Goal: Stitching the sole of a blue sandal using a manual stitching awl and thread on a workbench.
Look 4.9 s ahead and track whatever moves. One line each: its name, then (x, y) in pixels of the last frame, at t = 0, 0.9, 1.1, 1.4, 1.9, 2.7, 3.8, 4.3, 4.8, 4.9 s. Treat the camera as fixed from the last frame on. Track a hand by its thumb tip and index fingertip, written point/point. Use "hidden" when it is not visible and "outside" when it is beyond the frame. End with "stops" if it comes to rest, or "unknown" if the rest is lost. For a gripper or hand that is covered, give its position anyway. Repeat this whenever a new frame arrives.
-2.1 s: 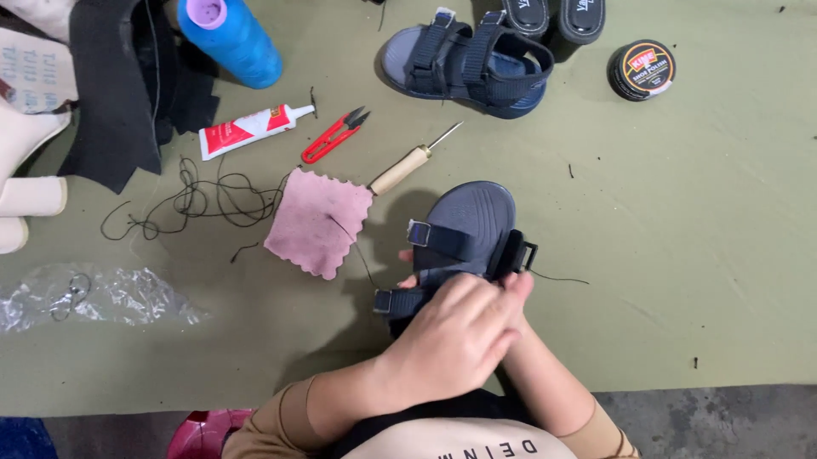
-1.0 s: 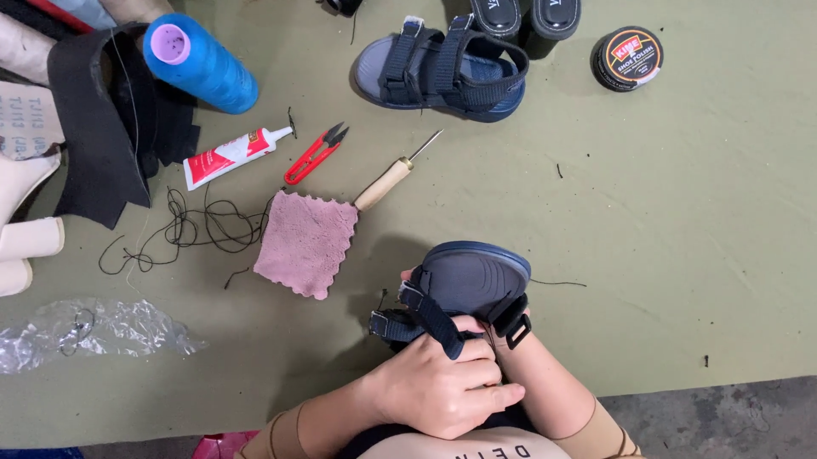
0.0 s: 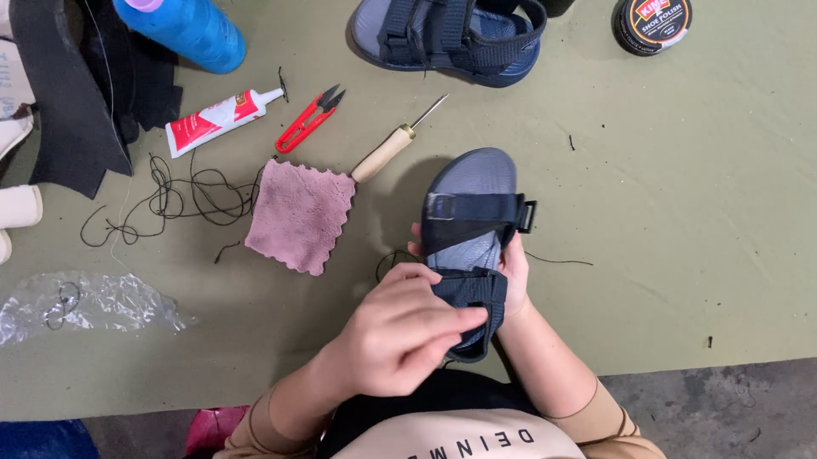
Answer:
blue strapped sandal: (467, 249) (425, 240) (428, 237) (416, 245) (410, 239) (386, 261) (419, 239) (428, 236) stops
wooden-handled stitching awl: (396, 143) (396, 143) (396, 143) (396, 143) (396, 143) (396, 143) (396, 143) (396, 143) (348, 114) (324, 150)
long black stitching thread: (536, 258) (509, 255) (501, 255) (499, 252) (499, 252) (499, 252) hidden (520, 208) stops
left hand: (451, 325)/(476, 316) (344, 262)/(342, 225) (304, 229)/(301, 201) (388, 233)/(354, 164) (385, 220)/(362, 159) (361, 224)/(356, 176) (382, 214)/(371, 173) (384, 175)/(371, 142) (279, 135)/(288, 120) (232, 144)/(266, 130)
right hand: (514, 227)/(434, 214) (445, 257)/(440, 212) (454, 252)/(451, 229) (451, 244)/(439, 215) (446, 279)/(468, 204) (424, 266)/(412, 221) unknown

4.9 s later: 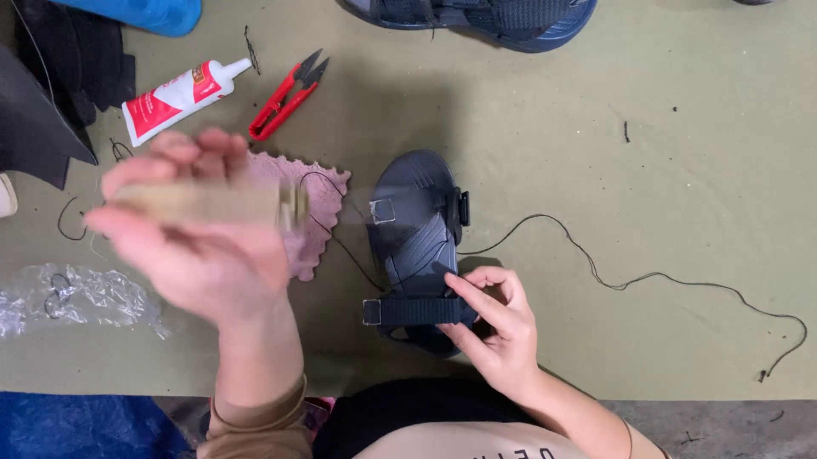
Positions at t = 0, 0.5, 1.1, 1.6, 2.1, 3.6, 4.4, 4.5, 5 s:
blue strapped sandal: (419, 251) (417, 249) (425, 238) (424, 237) (424, 237) (382, 197) stops
wooden-handled stitching awl: (255, 204) (345, 250) hidden hidden hidden hidden hidden hidden hidden
left hand: (108, 219)/(173, 176) (230, 245)/(258, 237) (346, 281)/(384, 291) (356, 298)/(391, 301) (355, 291)/(391, 298) (477, 247)/(489, 271) (405, 322)/(418, 296) (396, 304)/(404, 270) (394, 301)/(394, 273)
right hand: (444, 319)/(452, 279) (445, 310)/(450, 274) (446, 310)/(451, 275) (445, 311)/(451, 275) (445, 313)/(452, 275) (398, 314)/(388, 229) (411, 290)/(395, 256) (410, 279)/(389, 244) (414, 219)/(403, 169)

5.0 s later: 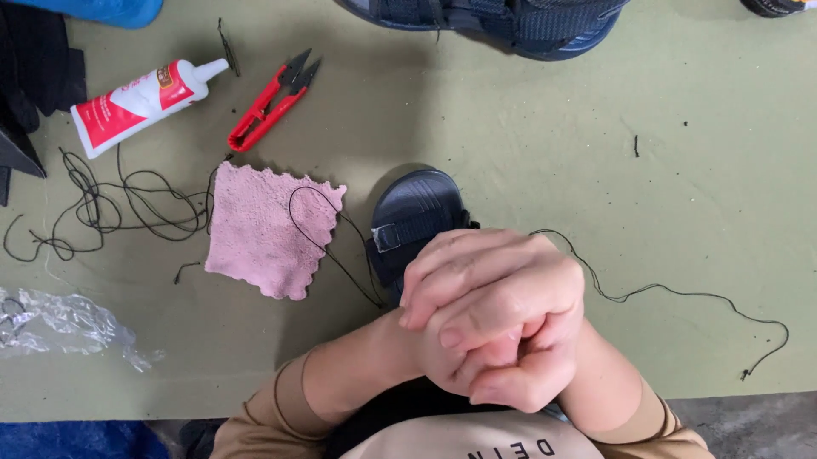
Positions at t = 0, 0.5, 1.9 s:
blue strapped sandal: (406, 240) (478, 337) (421, 271)
left hand: (418, 347)/(423, 328) (486, 348)/(504, 323) (471, 377)/(486, 327)
right hand: (448, 272)/(435, 217) (484, 352)/(494, 280) (462, 354)/(452, 330)

